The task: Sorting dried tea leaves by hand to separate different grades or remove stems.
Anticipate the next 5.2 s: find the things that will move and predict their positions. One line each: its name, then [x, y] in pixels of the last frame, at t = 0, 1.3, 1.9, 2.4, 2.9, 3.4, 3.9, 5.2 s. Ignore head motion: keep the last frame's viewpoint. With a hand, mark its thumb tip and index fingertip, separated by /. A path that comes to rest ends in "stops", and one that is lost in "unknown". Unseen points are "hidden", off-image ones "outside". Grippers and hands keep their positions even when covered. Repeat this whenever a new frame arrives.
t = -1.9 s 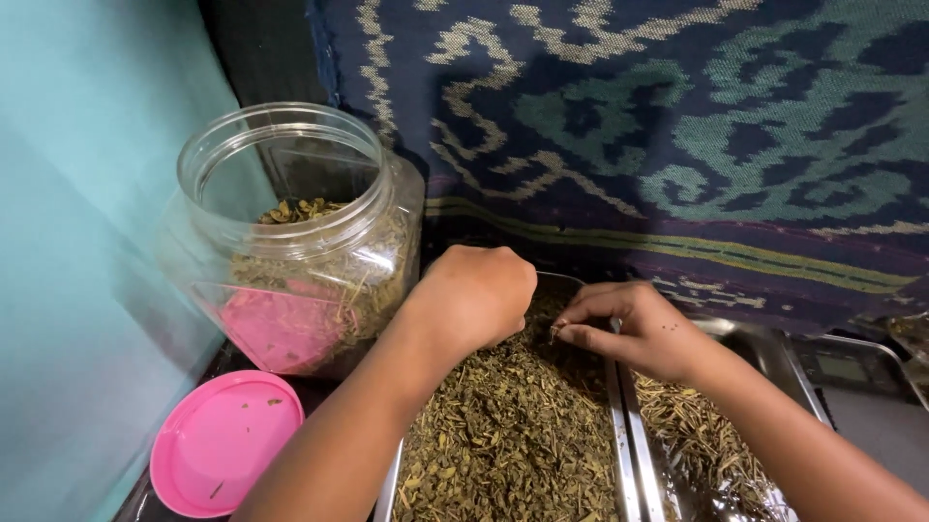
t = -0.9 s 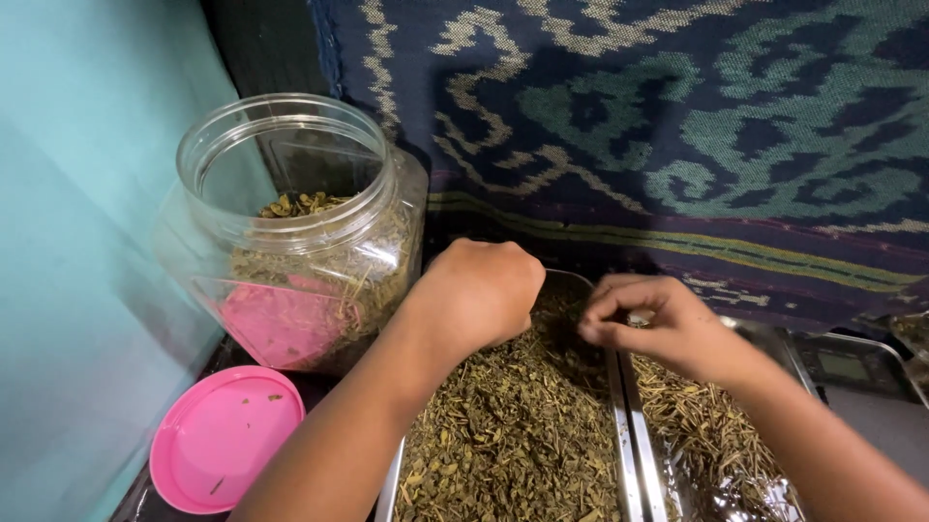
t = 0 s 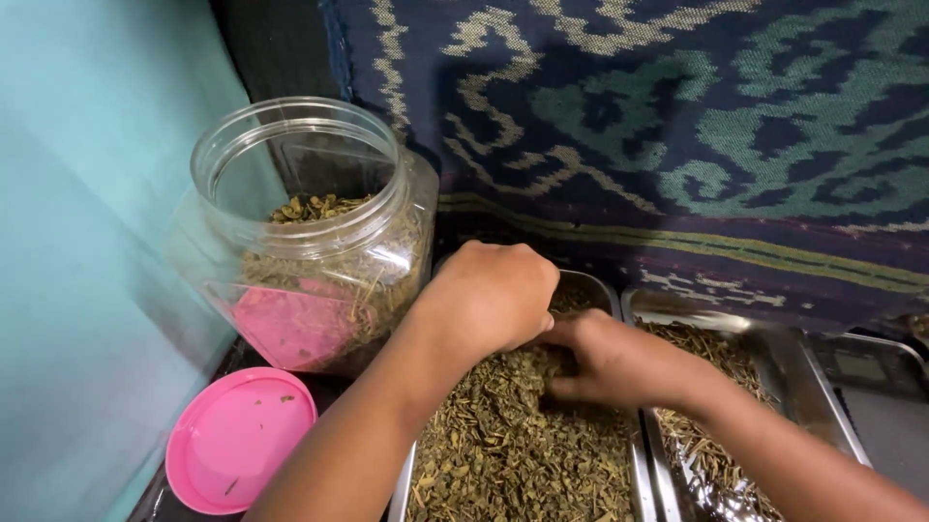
left hand: [535, 320]/[512, 306] [515, 314]/[505, 315] [513, 295]/[509, 316] [539, 283]/[525, 296] [518, 282]/[517, 284] [526, 302]/[525, 290] [519, 272]/[525, 273] [531, 291]/[525, 294]
right hand: [560, 393]/[546, 361] [615, 406]/[574, 369] [560, 325]/[556, 316] [536, 317]/[527, 325] [609, 336]/[565, 320] [534, 425]/[501, 351] [567, 370]/[549, 342] [490, 419]/[498, 386]

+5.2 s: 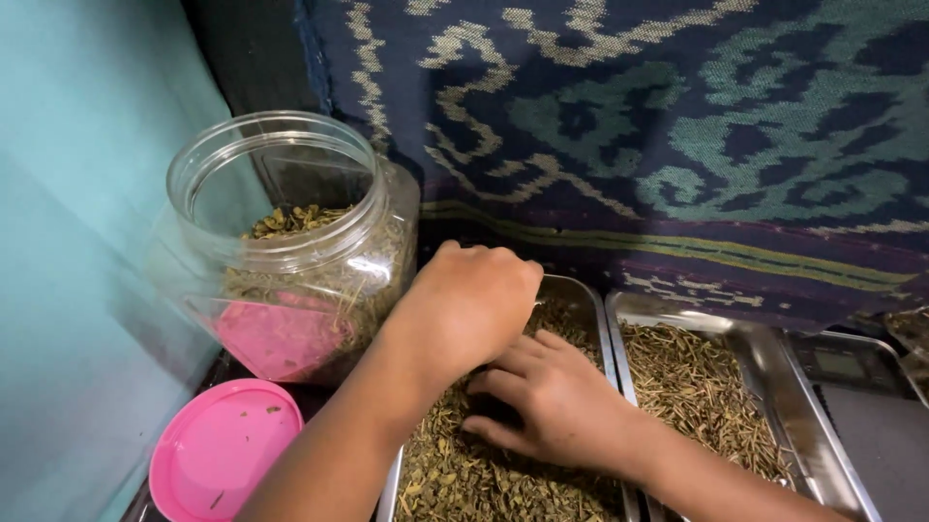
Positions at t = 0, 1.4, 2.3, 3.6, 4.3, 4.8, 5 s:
left hand: [512, 294]/[506, 296] [419, 87]/[410, 94] [546, 178]/[525, 175] [557, 193]/[534, 189] [571, 215]/[551, 202] [577, 221]/[558, 211] [578, 223]/[558, 211]
right hand: [474, 423]/[481, 390] [554, 417]/[534, 347] [486, 383]/[459, 359] [496, 345]/[496, 323] [588, 340]/[562, 310] [595, 427]/[550, 331] [583, 388]/[525, 339]

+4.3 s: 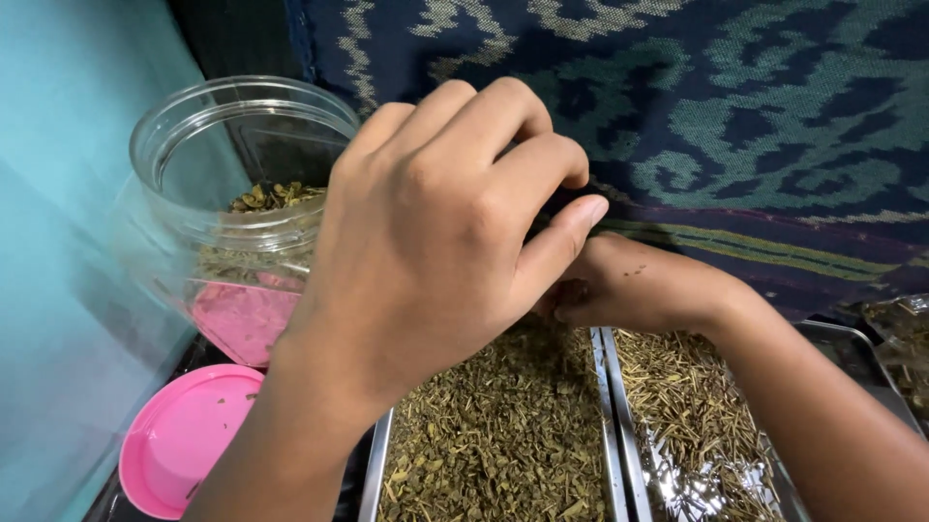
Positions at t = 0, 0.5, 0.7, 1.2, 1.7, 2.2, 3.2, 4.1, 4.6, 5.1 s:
left hand: [583, 192]/[564, 178] [590, 198]/[572, 187] [591, 200]/[571, 187] [580, 252]/[555, 223] [532, 325]/[503, 298] [530, 319]/[496, 293] [534, 317]/[498, 297] [526, 313]/[497, 291] [533, 313]/[504, 293] [531, 314]/[504, 285]
right hand: [579, 326]/[553, 296] [583, 411]/[541, 317] [572, 373]/[515, 324] [587, 327]/[572, 304] [591, 389]/[576, 371] [595, 372]/[594, 367] [687, 369]/[669, 362] [586, 415]/[594, 409] [692, 360]/[671, 331] [562, 304]/[550, 297]

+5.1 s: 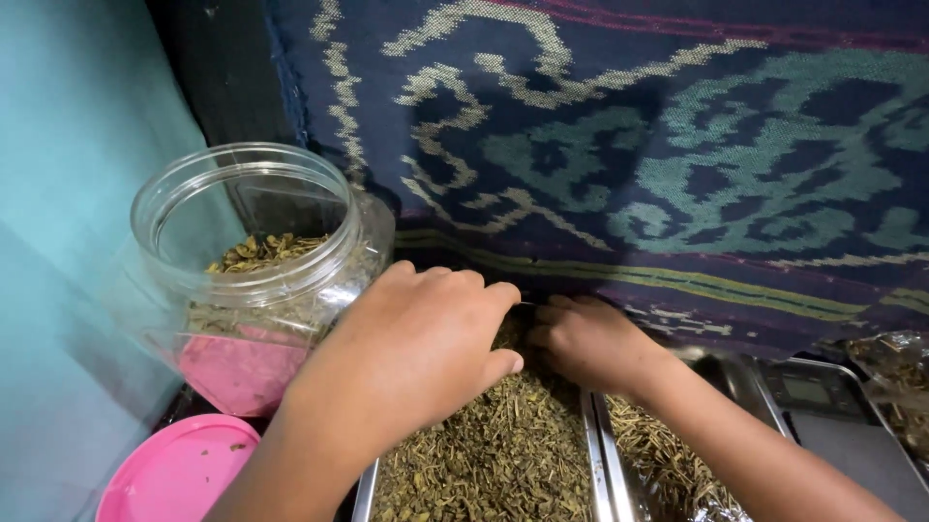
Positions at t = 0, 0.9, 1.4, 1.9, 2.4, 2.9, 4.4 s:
left hand: [507, 360]/[482, 331] [517, 352]/[488, 337] [505, 339]/[480, 328] [498, 366]/[493, 369] [501, 367]/[495, 373] [496, 234]/[499, 219] [493, 354]/[469, 340]
right hand: [549, 343]/[537, 336] [518, 364]/[528, 368] [535, 370]/[523, 380] [539, 367]/[525, 356] [526, 365]/[524, 359] [525, 359]/[510, 350] [487, 411]/[474, 396]

